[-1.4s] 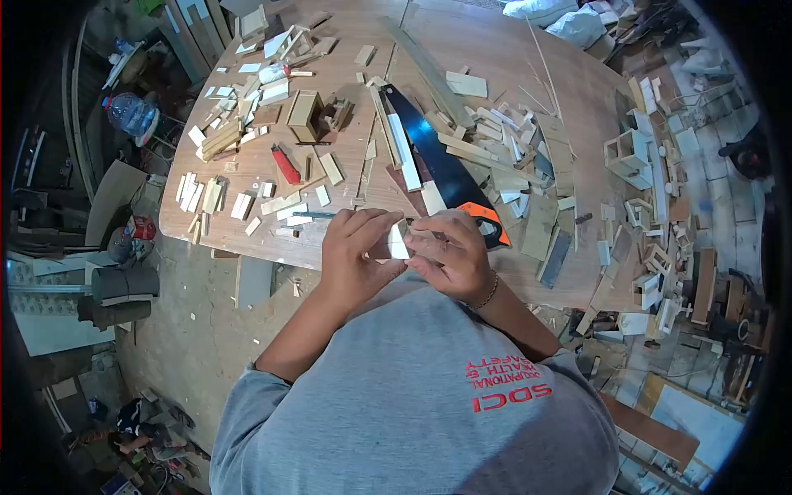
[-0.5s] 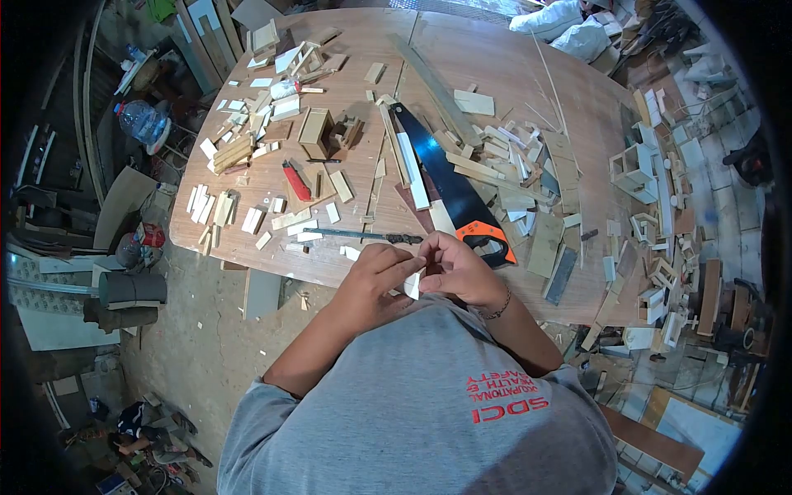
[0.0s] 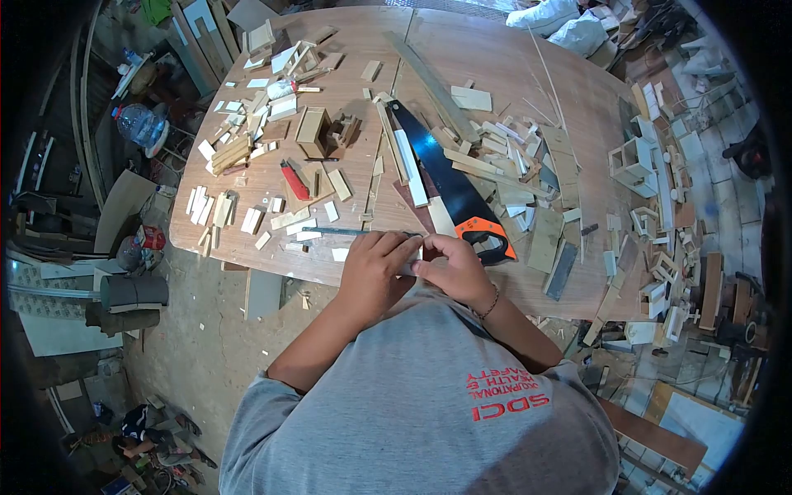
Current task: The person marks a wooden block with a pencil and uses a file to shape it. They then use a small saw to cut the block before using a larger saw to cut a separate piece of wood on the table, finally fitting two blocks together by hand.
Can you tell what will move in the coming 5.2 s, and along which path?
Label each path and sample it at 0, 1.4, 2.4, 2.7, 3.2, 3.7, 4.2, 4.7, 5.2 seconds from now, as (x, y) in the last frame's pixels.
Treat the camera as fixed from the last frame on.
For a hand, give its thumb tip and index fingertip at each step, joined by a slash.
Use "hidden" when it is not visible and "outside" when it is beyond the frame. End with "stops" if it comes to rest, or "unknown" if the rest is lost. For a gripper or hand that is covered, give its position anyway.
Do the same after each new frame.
long white-faced wooden block: (417, 257) (422, 251) (421, 252) (418, 253) (423, 253) (410, 248) (411, 254) (400, 236) (396, 242)
short white-faced wooden block: hidden hidden hidden hidden hidden (401, 260) (410, 269) (387, 256) (384, 255)
left hand: (409, 275)/(421, 240) (411, 270)/(421, 238) (409, 272)/(420, 240) (406, 269)/(418, 239) (412, 269)/(424, 239) (406, 267)/(412, 231) (411, 278)/(419, 237) (395, 280)/(381, 219) (377, 269)/(376, 225)
right hand: (414, 267)/(418, 258) (411, 265)/(409, 255) (406, 267)/(402, 249) (404, 266)/(401, 250) (405, 264)/(406, 250) (414, 257)/(419, 253) (422, 257)/(419, 254) (423, 270)/(437, 215) (421, 270)/(421, 245)

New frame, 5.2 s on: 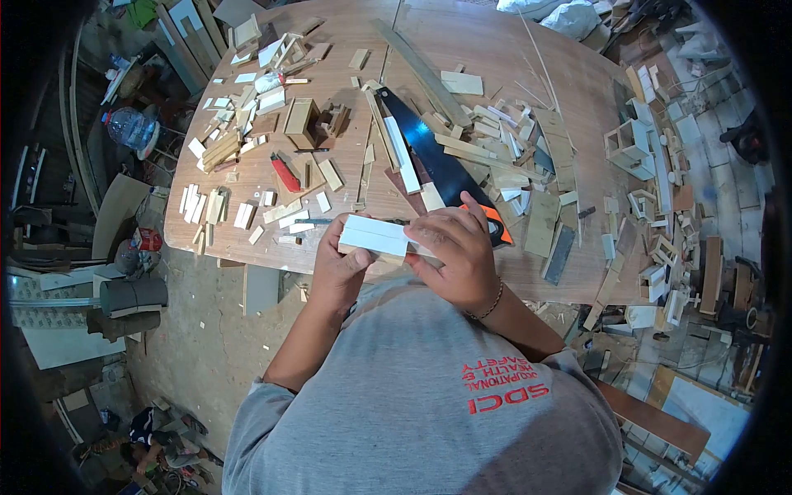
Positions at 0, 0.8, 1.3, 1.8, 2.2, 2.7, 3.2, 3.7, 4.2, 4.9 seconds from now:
long white-faced wooden block: (384, 230) (388, 237) (396, 237) (407, 239) (397, 219) (371, 215) (254, 220) (204, 247) (198, 243) (169, 222)
short white-faced wooden block: (372, 244) (382, 250) (389, 255) (404, 255) (394, 250) (373, 241) (273, 248) hidden hidden (176, 240)
left hand: (365, 258)/(364, 214) (378, 242)/(380, 223) (397, 265)/(375, 228) (397, 272)/(399, 231) (408, 273)/(405, 228) (390, 271)/(382, 225) (278, 244)/(267, 218) (216, 261)/(215, 242) (206, 258)/(208, 242) (181, 248)/(177, 219)
right hand: (411, 258)/(410, 232) (417, 249)/(415, 239) (406, 275)/(412, 230) (413, 270)/(411, 222) (397, 272)/(405, 219) (385, 256)/(387, 213) (392, 211)/(390, 209) (315, 214)/(321, 205) (317, 163)/(322, 149) (315, 157)/(316, 154)

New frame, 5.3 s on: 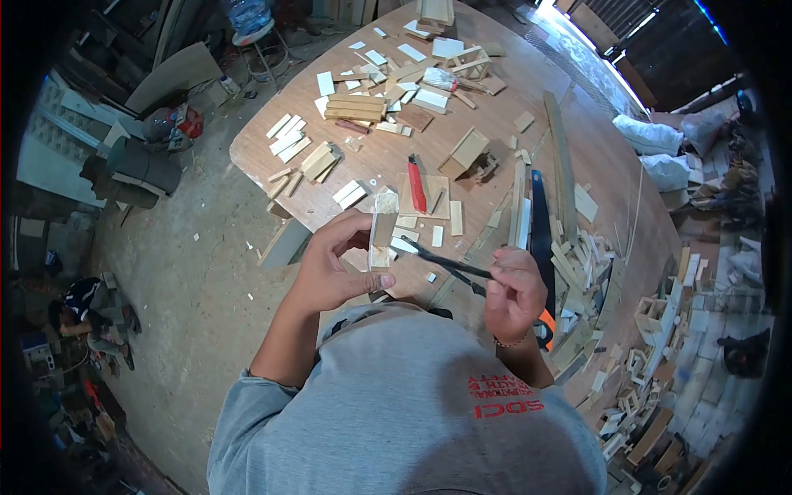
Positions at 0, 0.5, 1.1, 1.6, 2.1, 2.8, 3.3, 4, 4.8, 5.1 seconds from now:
long white-faced wooden block: (384, 223) (395, 262) (420, 279) (421, 304) (415, 300) (405, 308) (414, 296) (422, 307) (424, 332) (436, 316)
short white-faced wooden block: (379, 256) (382, 283) (399, 295) (390, 315) (389, 313) (391, 313) (373, 301) (386, 307) (400, 323) (389, 311)
black pencil with blue end: (460, 266) (432, 300) (464, 318) (466, 349) (459, 339) (473, 325) (466, 351) (490, 343) (483, 337) (480, 370)
left hand: (398, 287)/(389, 226) (395, 322)/(398, 263) (415, 336)/(423, 277) (393, 352)/(429, 302) (392, 351)/(423, 304) (393, 352)/(421, 311) (383, 341)/(419, 296) (396, 346)/(425, 305) (412, 363)/(442, 328) (408, 356)/(442, 317)
right hand: (492, 276)/(496, 272) (482, 309)/(480, 307) (430, 318)/(431, 305) (443, 340)/(444, 330) (430, 334)/(422, 328) (438, 330)/(436, 325) (445, 340)/(432, 337) (453, 345)/(446, 345) (455, 338)/(453, 331) (452, 346)/(448, 342)

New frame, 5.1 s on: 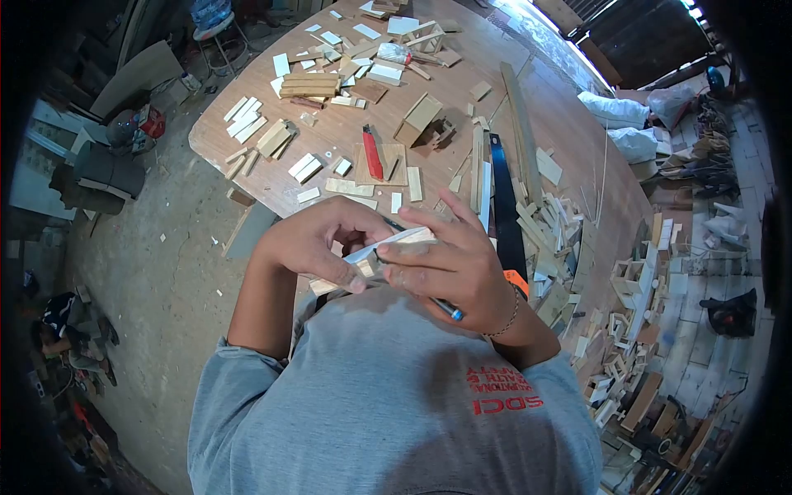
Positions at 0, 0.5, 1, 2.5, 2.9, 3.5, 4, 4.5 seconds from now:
long white-faced wooden block: (386, 250) (393, 226) (408, 228) (442, 184) (357, 168) (328, 194) (314, 220) (398, 189)
short white-faced wooden block: (346, 273) (345, 262) (353, 243) hidden (438, 192) stops
black pencil with blue end: (442, 304) (507, 218) (470, 223) (485, 185) (443, 216) (418, 215) (396, 193) (426, 221)
small flat white wood piece: (396, 202) (396, 202) (396, 202) (396, 202) (396, 202) (396, 202) (394, 204) (422, 209)
left hand: (359, 299)/(394, 256) (358, 274)/(394, 233) (374, 228)/(374, 218) (433, 186)/(429, 201) (352, 173)/(360, 181) (324, 202)/(335, 205) (311, 231)/(322, 231) (391, 209)/(399, 208)
right hand: (407, 284)/(400, 275) (461, 234)/(464, 226) (430, 232)/(459, 219) (456, 194)/(475, 185) (439, 230)/(447, 225) (418, 226)/(423, 222) (396, 210)/(405, 198) (420, 222)/(453, 217)

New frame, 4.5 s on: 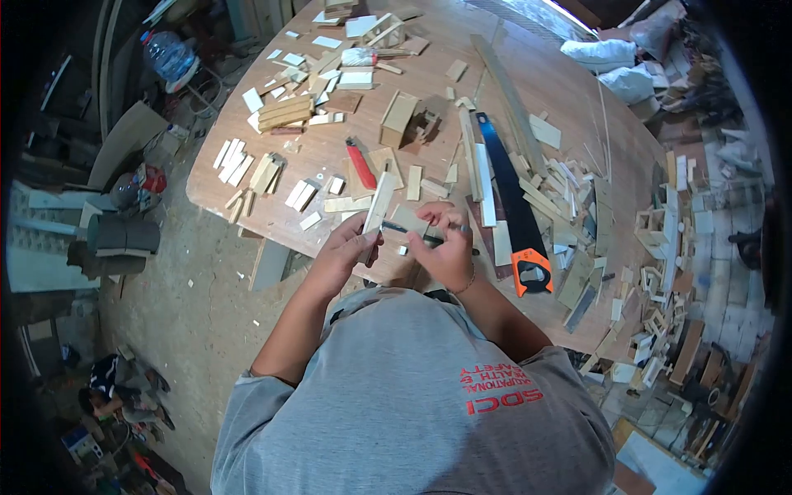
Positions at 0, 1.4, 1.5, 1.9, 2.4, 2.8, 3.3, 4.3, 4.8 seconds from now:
long white-faced wooden block: (377, 210) (455, 225) (457, 225) (465, 245) (459, 283) (456, 284) (454, 282) (456, 268) (442, 275)
black pencil with blue end: (415, 234) (492, 250) (494, 251) (531, 280) (477, 301) (478, 301) (483, 296) (495, 282) (477, 274)
small flat white wood piece: (410, 222) (429, 250) (430, 250) (437, 270) (439, 295) (436, 293) (435, 291) (430, 283) (427, 286)
left hand: (374, 233)/(384, 227) (446, 252)/(450, 238) (447, 255)/(451, 240) (447, 267)/(452, 256) (452, 293)/(453, 295) (446, 292)/(443, 297) (443, 288)/(442, 291) (441, 284)/(435, 290) (436, 290)/(432, 290)
right hand: (410, 234)/(440, 224) (445, 267)/(476, 259) (453, 265)/(476, 261) (533, 285)/(510, 278) (450, 322)/(486, 290) (449, 319)/(466, 290) unknown

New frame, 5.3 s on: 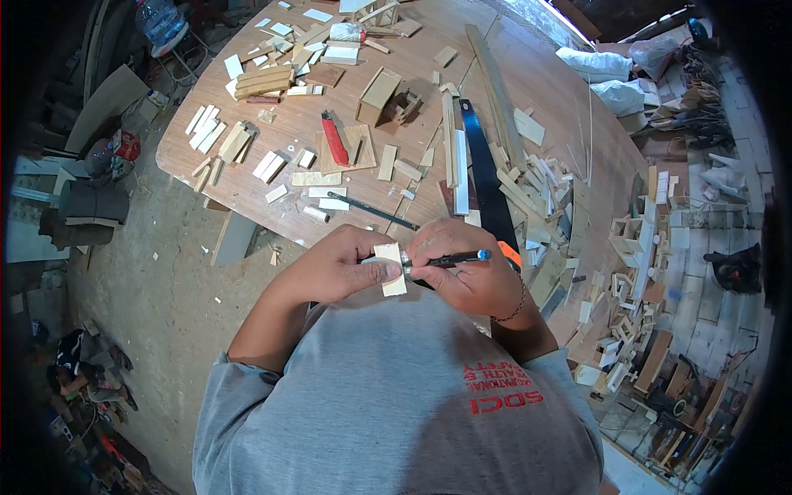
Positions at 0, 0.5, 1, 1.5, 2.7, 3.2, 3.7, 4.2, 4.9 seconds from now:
long white-faced wooden block: (406, 259) (406, 261) (405, 256) (402, 240) (369, 173) (349, 162) (352, 142) (371, 126) (372, 135)
short white-faced wooden block: (407, 170) (407, 170) (407, 170) (407, 170) hidden (407, 171) (402, 154) (412, 160) (404, 181)
black pencil with blue end: (449, 259) (448, 257) (441, 244) (441, 231) (409, 171) (428, 150) (423, 130) stops
small flat white wood piece: (390, 269) (390, 267) (387, 259) (386, 241) (385, 173) (394, 174) stops
left hand: (401, 273)/(398, 269) (400, 270)/(392, 271) (398, 265)/(392, 265) (396, 247)/(391, 255) (355, 184)/(365, 189) (345, 170)/(353, 175) (351, 146)/(359, 141) (396, 162)/(397, 139) (392, 172)/(394, 153)
right hand: (417, 274)/(419, 266) (415, 269)/(419, 261) (412, 257)/(414, 250) (412, 251)/(417, 243) (392, 190)/(407, 175) (411, 180)/(418, 164) (404, 155)/(410, 141) (414, 174)/(425, 143) (416, 211)/(414, 154)

